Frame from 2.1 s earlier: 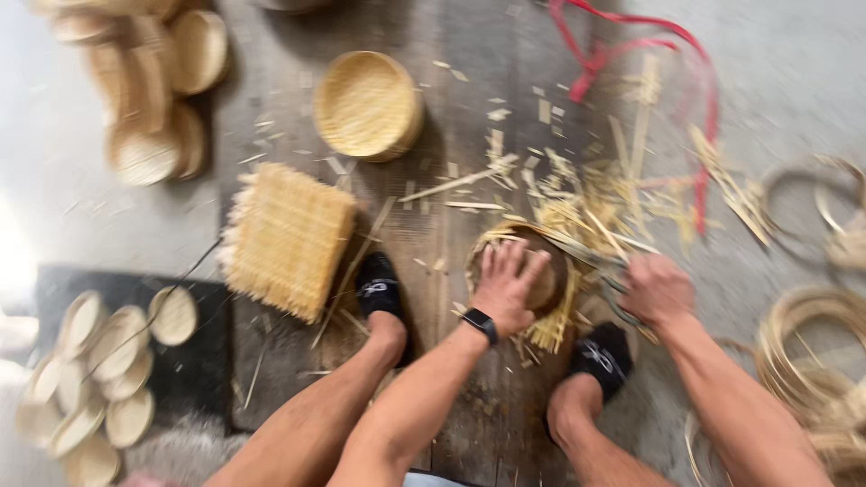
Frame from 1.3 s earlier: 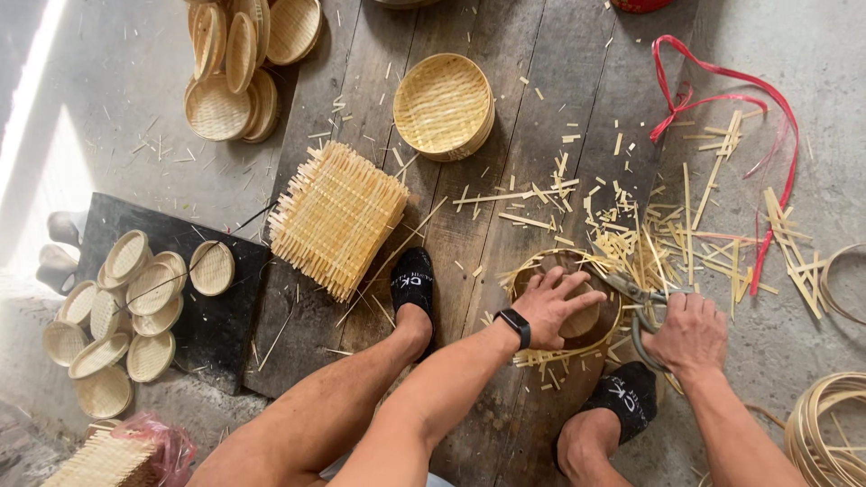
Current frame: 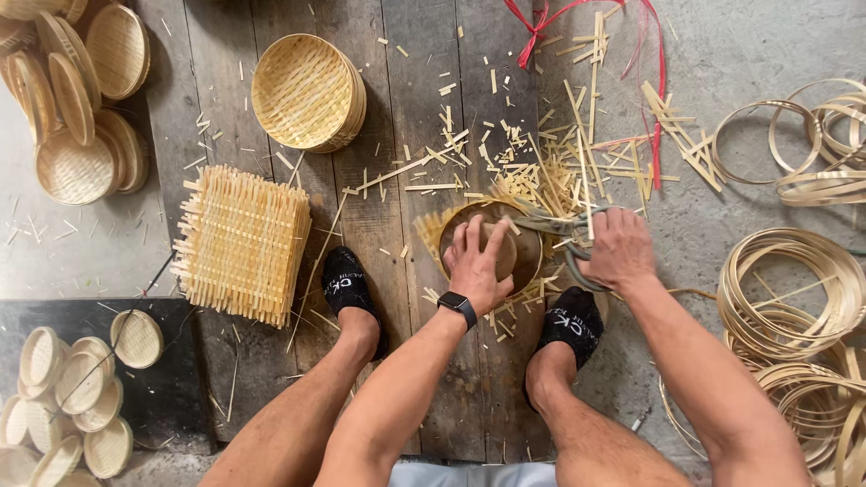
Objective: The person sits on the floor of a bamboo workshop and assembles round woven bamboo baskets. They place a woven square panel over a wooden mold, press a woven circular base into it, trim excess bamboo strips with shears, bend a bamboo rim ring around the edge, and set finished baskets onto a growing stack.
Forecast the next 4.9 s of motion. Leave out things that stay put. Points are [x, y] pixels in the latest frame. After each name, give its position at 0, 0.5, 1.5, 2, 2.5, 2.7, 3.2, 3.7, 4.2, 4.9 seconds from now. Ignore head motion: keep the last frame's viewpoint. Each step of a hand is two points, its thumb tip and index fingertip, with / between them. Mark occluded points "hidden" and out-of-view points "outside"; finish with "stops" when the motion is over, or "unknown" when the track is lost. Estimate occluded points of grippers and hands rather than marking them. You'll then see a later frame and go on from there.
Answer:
metal shears: [568, 229] [560, 231] [561, 229] [566, 232] [551, 236] [557, 236] [548, 234] [556, 239] [552, 241] [652, 204]
round wooden mold: [492, 249] [495, 257] [491, 263] [489, 264] [488, 269] [488, 269] [489, 273] [488, 275] [487, 274] [496, 275]
round woven bamboo basket: [490, 250] [492, 255] [491, 264] [488, 267] stops
left hand: [508, 282]/[504, 222] [486, 293]/[521, 244] [487, 300]/[524, 247] [500, 306]/[527, 254] [490, 312]/[531, 274] [486, 313]/[531, 276] [477, 320]/[534, 289] [476, 310]/[523, 298] [482, 308]/[527, 297] [489, 218]/[480, 209]
right hand: [578, 247]/[604, 235] [578, 248]/[600, 234] [584, 251]/[594, 232] [590, 258]/[599, 238] [586, 257]/[594, 235] [600, 246]/[602, 237] [581, 249]/[593, 231] [587, 249]/[597, 236] [580, 253]/[596, 244] [577, 271]/[577, 262]

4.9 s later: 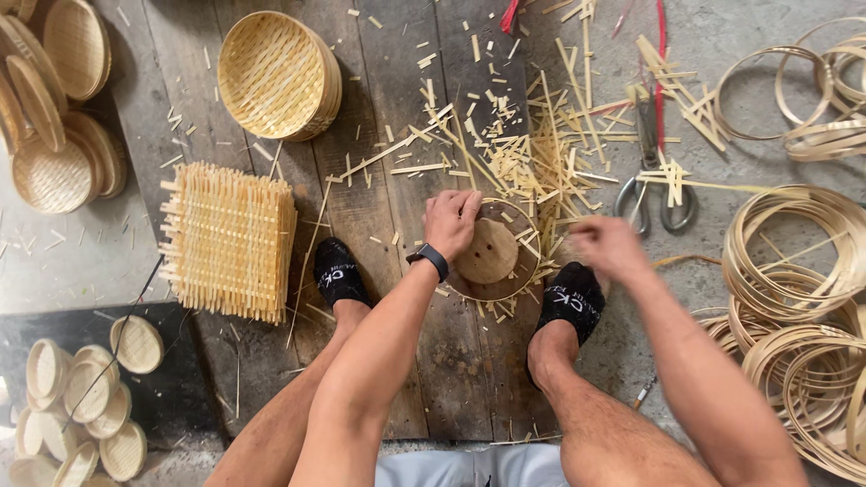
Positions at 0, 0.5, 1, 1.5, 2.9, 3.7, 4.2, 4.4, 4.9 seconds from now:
round wooden mold: [489, 250] [489, 250] [489, 250] [491, 250] [515, 240] [541, 268] [548, 268] [550, 268] [509, 229]
round woven bamboo basket: [489, 250] [494, 257] [488, 251] [493, 253] [473, 228] [455, 174] [261, 60] [269, 62] [263, 69]
left hand: [481, 194]/[471, 185] [503, 205]/[494, 202] [433, 215]/[430, 216] [447, 241]/[443, 241] [430, 221]/[443, 208] [448, 236]/[460, 218] [309, 111]/[308, 105] [317, 115]/[318, 110] [466, 201]/[465, 191]
right hand: [576, 242]/[575, 233] [535, 244]/[542, 243] [585, 204]/[574, 213] [538, 243]/[542, 242] [533, 250]/[533, 215] [568, 273]/[549, 260] [577, 271]/[557, 252] [577, 272]/[558, 253] [542, 226]/[514, 216]

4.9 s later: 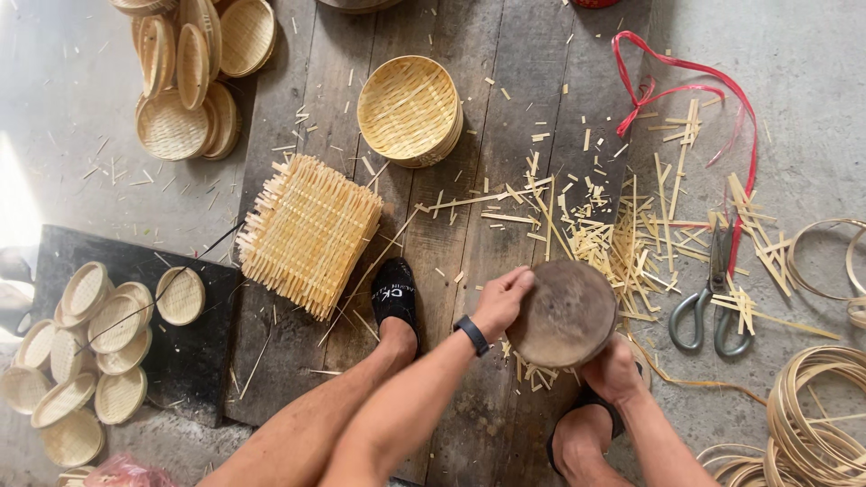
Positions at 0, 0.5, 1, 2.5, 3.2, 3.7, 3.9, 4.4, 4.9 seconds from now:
round wooden mold: [562, 314] [536, 282] [536, 282] hidden hidden hidden hidden hidden hidden
square woven bamboo panel: [307, 234] [307, 234] [307, 221] [536, 295] [540, 311] stops
bamboo rim ring: hidden hidden hidden hidden [841, 438] [833, 431] [727, 444] [658, 471] [573, 317]
left hand: [531, 276]/[530, 266] [383, 238]/[359, 208] [347, 261]/[320, 245] [476, 289]/[467, 278] [432, 277]/[418, 263] [467, 258]/[457, 243] [637, 293]/[637, 291] [573, 284]/[557, 353] [482, 236]/[501, 253]
right hand: [602, 322]/[573, 303] [589, 324]/[579, 314] [592, 326]/[581, 320] [576, 309]/[586, 300] outside outside [758, 378]/[767, 371] [593, 365]/[613, 370] [729, 300]/[672, 294]

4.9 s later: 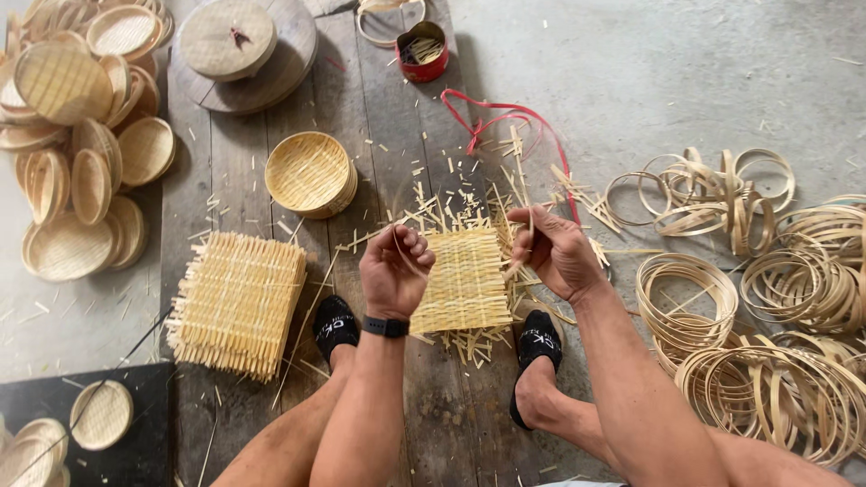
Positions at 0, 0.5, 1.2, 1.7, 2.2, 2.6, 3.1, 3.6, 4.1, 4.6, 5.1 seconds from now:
square woven bamboo panel: [457, 280] [457, 280] [457, 280] [457, 280] [457, 280] [457, 280] [462, 275] [462, 280] [460, 284] [452, 297] [452, 295]
bamboo rim ring: [463, 257] [462, 287] [449, 287] [446, 289] [446, 293] [442, 297] [452, 294] [456, 299] [458, 295] hidden hidden
left hand: [385, 224]/[402, 231] [394, 224]/[396, 247] [407, 288]/[402, 284] [404, 286]/[397, 284] [404, 289]/[399, 287] [403, 293]/[398, 291] [439, 259]/[441, 248] [442, 261]/[442, 253] [442, 258]/[444, 251] [445, 254]/[439, 262] [437, 252]/[434, 263]
right hand: [539, 208]/[513, 219] [517, 221]/[506, 238] [491, 280]/[494, 272] [487, 278]/[489, 273] [486, 280]/[490, 276] [485, 284]/[488, 278] [427, 349]/[424, 290] [430, 339]/[425, 301] [443, 287]/[445, 266] [453, 252]/[458, 268] [461, 247]/[463, 269]

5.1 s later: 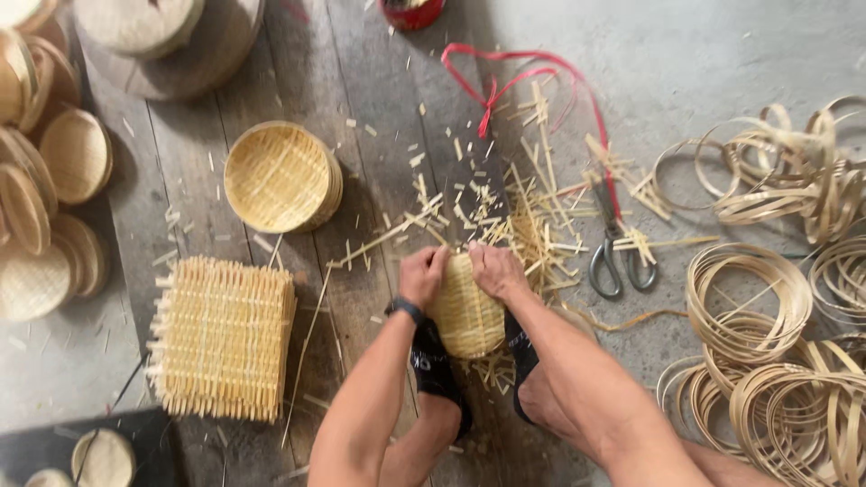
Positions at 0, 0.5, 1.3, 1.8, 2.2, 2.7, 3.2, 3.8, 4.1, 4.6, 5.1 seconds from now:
metal shears: [614, 238] [614, 238] [600, 226] [604, 263] [588, 290] [548, 274] [546, 271] [540, 270] stops
round wooden mold: hidden hidden [463, 298] [474, 289] [475, 295] [475, 298] [477, 297] [479, 301] stops
square woven bamboo panel: [467, 304] [465, 302] [462, 299] [473, 294] [477, 299] [478, 302] stops
left hand: [445, 249]/[443, 259] [432, 241]/[432, 261] [459, 334]/[446, 310] [499, 313]/[472, 268] [497, 325]/[470, 270] [484, 329]/[472, 270] [505, 317]/[468, 265] [496, 333]/[489, 271] [511, 324]/[493, 271] [495, 340]/[511, 288] [508, 335]/[495, 281]
right hand: [474, 239]/[477, 261] [479, 245]/[484, 252] [596, 278]/[616, 258] [598, 299]/[596, 287] [582, 311]/[606, 294] [552, 299]/[579, 270] [562, 285]/[579, 278] [572, 274]/[579, 272] [563, 286]/[576, 269] [561, 279]/[575, 275] [557, 280]/[576, 269]

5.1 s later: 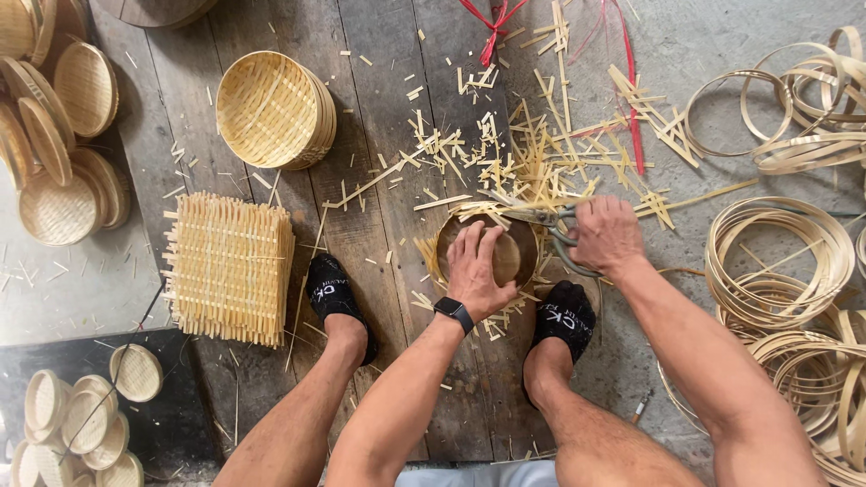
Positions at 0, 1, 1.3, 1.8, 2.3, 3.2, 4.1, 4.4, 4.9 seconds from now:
metal shears: [549, 219] [558, 222] [547, 219] [547, 218] [554, 227] [613, 201] stops
round wooden mold: [489, 250] [481, 249] [487, 250] [487, 255] [487, 262] [493, 273] [490, 265] [486, 251] [489, 246]
square woven bamboo panel: [484, 253] [481, 252] [487, 253] [487, 257] [488, 263] [494, 270] [491, 266] [489, 252] [489, 247]
bamboo rim ring: hidden hidden hidden hidden hidden [494, 267] [491, 266] [489, 250] [489, 246]
left hand: [508, 285]/[497, 228] [498, 287]/[495, 227] [503, 280]/[497, 223] [491, 294]/[515, 248] [477, 300]/[519, 266] [499, 220]/[494, 216] [448, 244]/[442, 243] [467, 285]/[469, 285] [469, 279]/[470, 278]
right hand: [570, 231]/[591, 220] [590, 222]/[600, 223] [575, 230]/[591, 221] [574, 229]/[588, 221] [572, 236]/[589, 227] [534, 249]/[537, 249] [538, 254]/[539, 254] [530, 275]/[528, 276] [533, 263]/[533, 260]

